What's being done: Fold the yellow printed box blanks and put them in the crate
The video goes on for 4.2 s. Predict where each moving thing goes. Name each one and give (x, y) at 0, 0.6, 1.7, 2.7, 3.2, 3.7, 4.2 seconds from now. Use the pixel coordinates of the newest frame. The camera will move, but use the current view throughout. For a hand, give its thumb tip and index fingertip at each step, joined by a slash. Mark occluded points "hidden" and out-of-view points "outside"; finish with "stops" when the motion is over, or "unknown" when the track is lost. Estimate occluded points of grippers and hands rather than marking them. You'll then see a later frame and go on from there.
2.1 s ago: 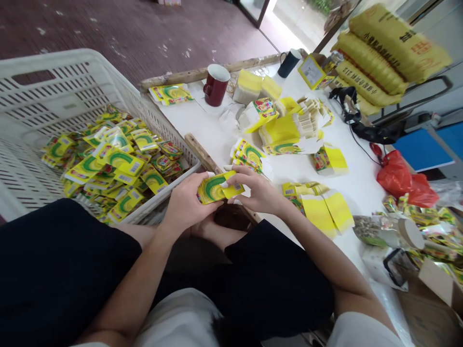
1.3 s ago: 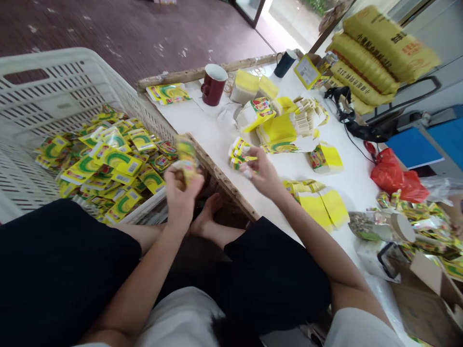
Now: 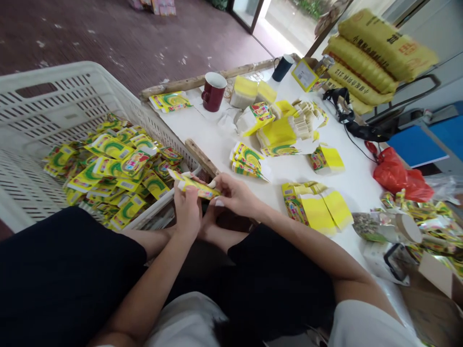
yellow printed box blank: (195, 185) (215, 189) (220, 187) (136, 162) stops
yellow printed box blank: (248, 158) (248, 158) (248, 158) (247, 159) (253, 152) (181, 194) (207, 182)
left hand: (194, 181)/(200, 182) (231, 204)/(218, 180) (226, 201)/(217, 178) (198, 173)/(194, 175) (218, 183)/(215, 179) (160, 178)/(185, 184) (202, 180)/(199, 177)
right hand: (208, 205)/(215, 192) (223, 197)/(214, 188) (230, 194)/(214, 183) (254, 173)/(259, 167) (256, 170)/(264, 164) (198, 224)/(207, 208) (222, 190)/(228, 189)

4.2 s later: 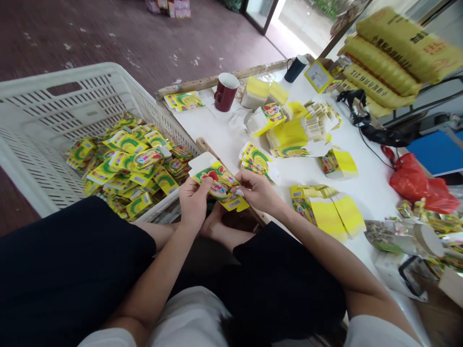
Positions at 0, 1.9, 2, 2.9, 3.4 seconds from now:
yellow printed box blank: (217, 179) (216, 202) (217, 200) (237, 180) (229, 204)
left hand: (211, 177)/(209, 175) (208, 235)/(204, 228) unknown
right hand: (231, 188)/(236, 188) (238, 195)/(225, 196) (240, 192)/(228, 194) (259, 185)/(247, 183) (241, 200)/(235, 206)

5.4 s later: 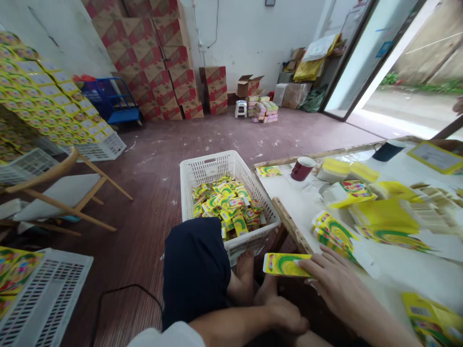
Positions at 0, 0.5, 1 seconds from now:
left hand: (309, 326)/(296, 319) (299, 340)/(291, 328) (296, 321)/(290, 326)
right hand: (320, 273)/(301, 270) (309, 269)/(294, 268) (306, 267)/(293, 264)

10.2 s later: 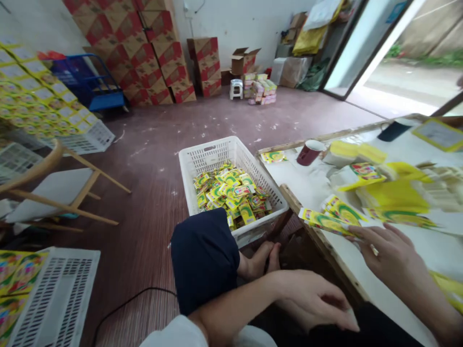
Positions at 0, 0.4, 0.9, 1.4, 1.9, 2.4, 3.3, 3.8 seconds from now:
yellow printed box blank: (329, 223) (310, 235) (309, 242) (307, 237) (304, 242) (294, 240) (303, 244) hidden
left hand: (356, 333)/(346, 324) (302, 230)/(304, 224) (324, 280)/(312, 227) (314, 260)/(303, 224) (310, 259)/(301, 229) (303, 259)/(294, 231) (310, 261)/(302, 233) (261, 204)/(263, 205)
right hand: (359, 237)/(346, 231) (332, 246)/(313, 241) (318, 253)/(300, 252) (320, 247)/(322, 226) (300, 233)/(288, 222) (297, 249)/(283, 222) (316, 258)/(304, 234) (344, 224)/(344, 217)

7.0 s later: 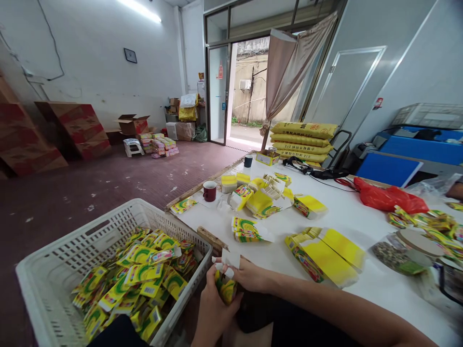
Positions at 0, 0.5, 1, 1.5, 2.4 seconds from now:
yellow printed box blank: (226, 280) (219, 274) (228, 283) (178, 280) (178, 280)
left hand: (235, 289)/(218, 265) (227, 281)/(214, 265) (237, 291)/(218, 263) (204, 272)/(206, 268) (211, 272)/(211, 267)
right hand: (219, 267)/(213, 273) (227, 275)/(210, 259) (235, 291)/(222, 272) (252, 238)/(253, 230) (254, 234)/(256, 227)

